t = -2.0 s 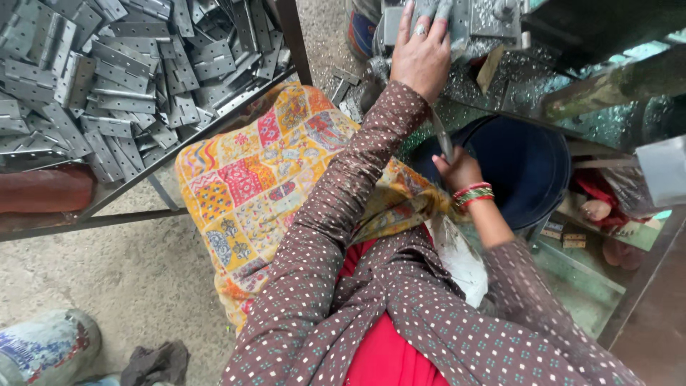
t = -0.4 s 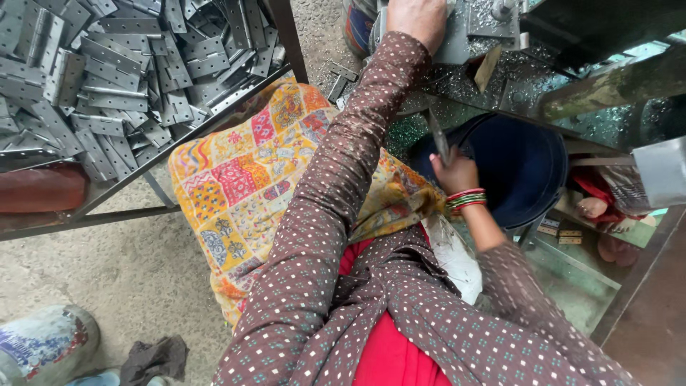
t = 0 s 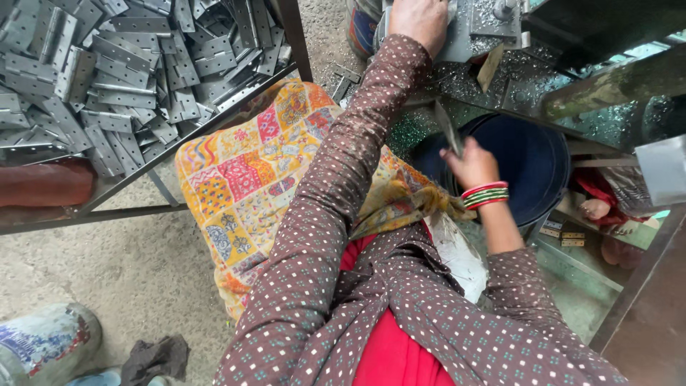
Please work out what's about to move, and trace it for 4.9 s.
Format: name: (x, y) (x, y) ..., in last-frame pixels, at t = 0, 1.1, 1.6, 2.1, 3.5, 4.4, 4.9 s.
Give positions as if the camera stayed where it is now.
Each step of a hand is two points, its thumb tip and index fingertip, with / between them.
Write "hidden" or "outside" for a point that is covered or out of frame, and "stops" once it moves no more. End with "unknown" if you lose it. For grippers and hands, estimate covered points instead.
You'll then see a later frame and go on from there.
metal machine lever handle: (448, 129) (453, 113) (457, 118) (456, 116) (453, 120) (444, 129) (444, 131)
steel butt hinge: hidden (450, 8) (443, 15) (471, 41) (447, 8) (453, 4) hidden
left hand: (436, 10)/(439, 7) (467, 29)/outside (442, 52)/(432, 40) (444, 54)/(445, 38) (440, 33)/(437, 7) (443, 21)/(444, 8) (442, 6)/(442, 3)
right hand: (442, 152)/(463, 151) (449, 133)/(469, 118) (447, 137)/(469, 127) (447, 135)/(469, 132) (447, 144)/(466, 138) (435, 150)/(447, 149) (438, 148)/(454, 143)

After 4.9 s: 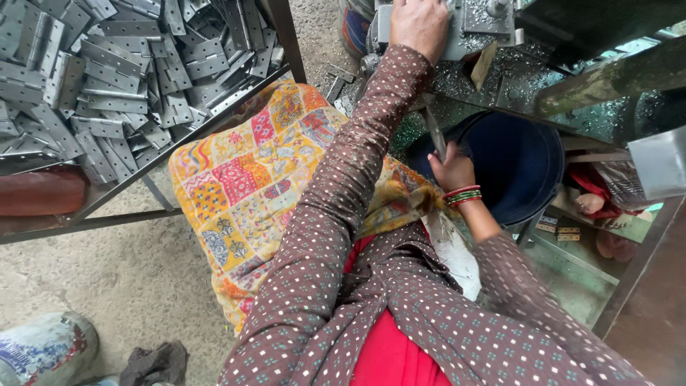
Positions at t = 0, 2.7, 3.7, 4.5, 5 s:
steel butt hinge: hidden hidden (390, 37) (431, 12) (427, 12)
left hand: (434, 12)/(434, 10) (152, 68)/(144, 67) (380, 53)/(367, 20) (429, 38)/(423, 10) (424, 32)/(421, 11)

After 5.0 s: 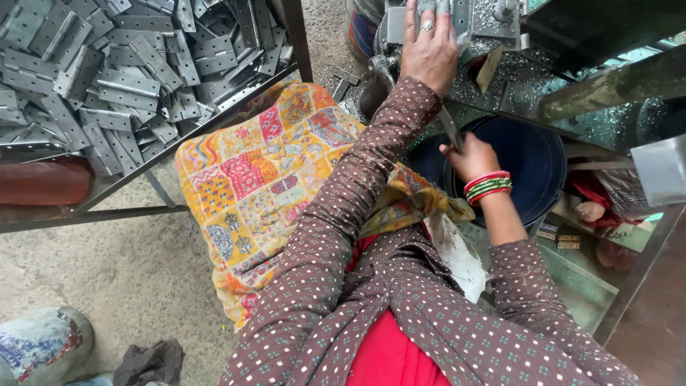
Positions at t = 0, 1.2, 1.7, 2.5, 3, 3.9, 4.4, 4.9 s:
steel butt hinge: (448, 17) (448, 9) (448, 15) (446, 26) (467, 21) (446, 21) (451, 19) (450, 16)
left hand: (445, 37)/(442, 17) (446, 22)/(445, 18) (443, 32)/(441, 25) (448, 55)/(443, 48) (472, 43)/(474, 29) (442, 43)/(441, 21) (448, 44)/(446, 33) (449, 33)/(448, 20)
right hand: (443, 150)/(459, 148) (446, 150)/(464, 149) (436, 157)/(451, 158) (456, 140)/(472, 139) (449, 138)/(466, 134) (441, 149)/(459, 147) (446, 153)/(465, 148) (436, 158)/(451, 155)

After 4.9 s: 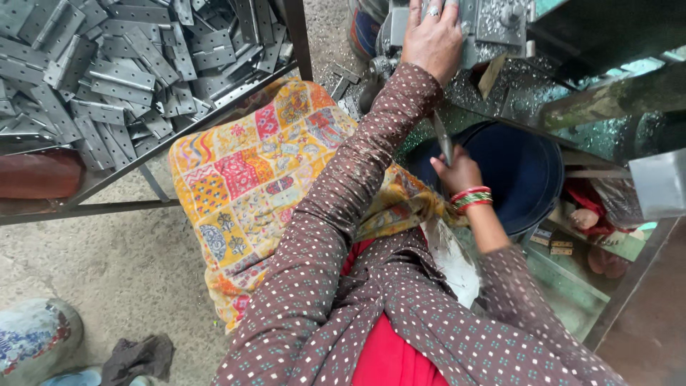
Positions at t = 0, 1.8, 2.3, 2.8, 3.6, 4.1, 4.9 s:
metal machine lever handle: (442, 137) (450, 138) (455, 138) (453, 122) (449, 121) (449, 121) (441, 130)
steel butt hinge: hidden hidden hidden (213, 45) (438, 27) (449, 8) (450, 3)
right hand: (435, 156)/(450, 154) (437, 161)/(455, 161) (442, 161)/(456, 163) (442, 144)/(459, 143) (443, 143)/(464, 142) (443, 144)/(460, 142) (436, 147)/(451, 148)

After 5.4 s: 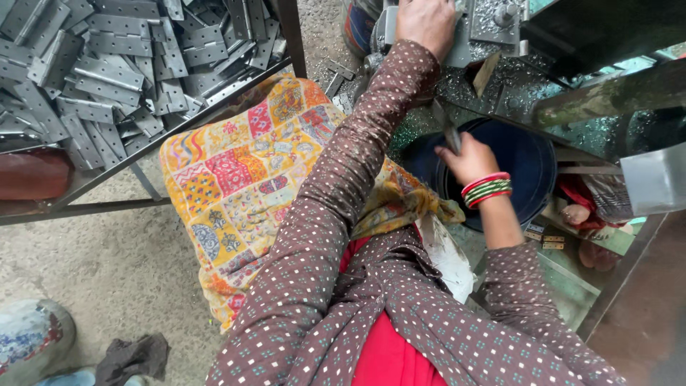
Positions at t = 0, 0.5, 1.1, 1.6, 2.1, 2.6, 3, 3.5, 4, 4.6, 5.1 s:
metal machine lever handle: (446, 127) (441, 137) (443, 132) (446, 126) (447, 124) (444, 126) (433, 138) (440, 131) (449, 128) (443, 126) (439, 136)
steel butt hinge: (448, 7) (449, 7) (452, 32) (455, 55) (445, 15) (449, 25) (445, 16) (447, 5) stops
left hand: (441, 15)/(438, 9) (441, 23)/(440, 13) (440, 4)/(439, 4) (448, 77)/(452, 64) (442, 23)/(436, 5) (447, 52)/(444, 23) (451, 39)/(448, 8) (450, 26)/outside (445, 26)/(443, 10) (442, 25)/outside (445, 27)/(442, 1)
right hand: (438, 153)/(458, 152) (433, 161)/(457, 153) (435, 155)/(455, 147) (451, 136)/(472, 127) (453, 136)/(469, 128) (451, 138)/(464, 132) (428, 153)/(442, 153) (434, 153)/(451, 151) (436, 156)/(456, 153) (434, 153)/(453, 153) (433, 157)/(448, 153)

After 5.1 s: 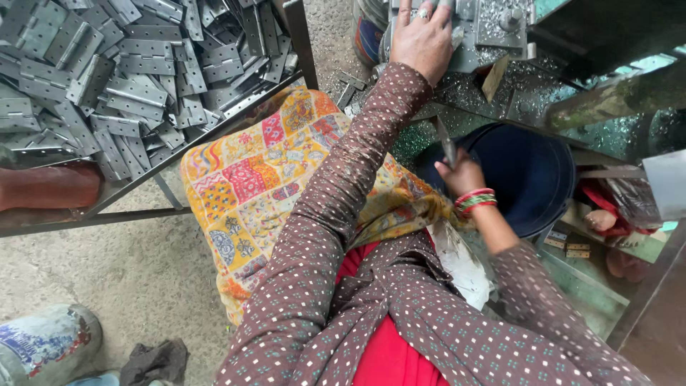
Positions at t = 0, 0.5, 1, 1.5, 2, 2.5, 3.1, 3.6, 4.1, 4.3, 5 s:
metal machine lever handle: (445, 142) (447, 139) (454, 143) (460, 147) (453, 136) (451, 137) (453, 132) (463, 131) (444, 143) (457, 129) (449, 134)
steel butt hinge: hidden hidden hidden (164, 79) (262, 60) (448, 33) (456, 49) (454, 37) (452, 30) (452, 24) hidden
left hand: (446, 35)/(443, 11) (452, 16)/(451, 6) (204, 77)/(194, 74) (191, 89)/(174, 66) (262, 70)/(266, 47) (454, 81)/(462, 46) (413, 75)/(421, 47) (452, 60)/(445, 39) (448, 54)/(446, 28) (449, 46)/(446, 30) unknown
right hand: (439, 161)/(454, 158) (441, 156)/(452, 157) (443, 165)/(457, 166) (448, 169)/(460, 171) (442, 156)/(459, 156) (441, 153)/(459, 151) (443, 155)/(465, 153) (450, 150)/(477, 146) (435, 161)/(448, 161) (449, 158)/(469, 155) (444, 157)/(466, 158)

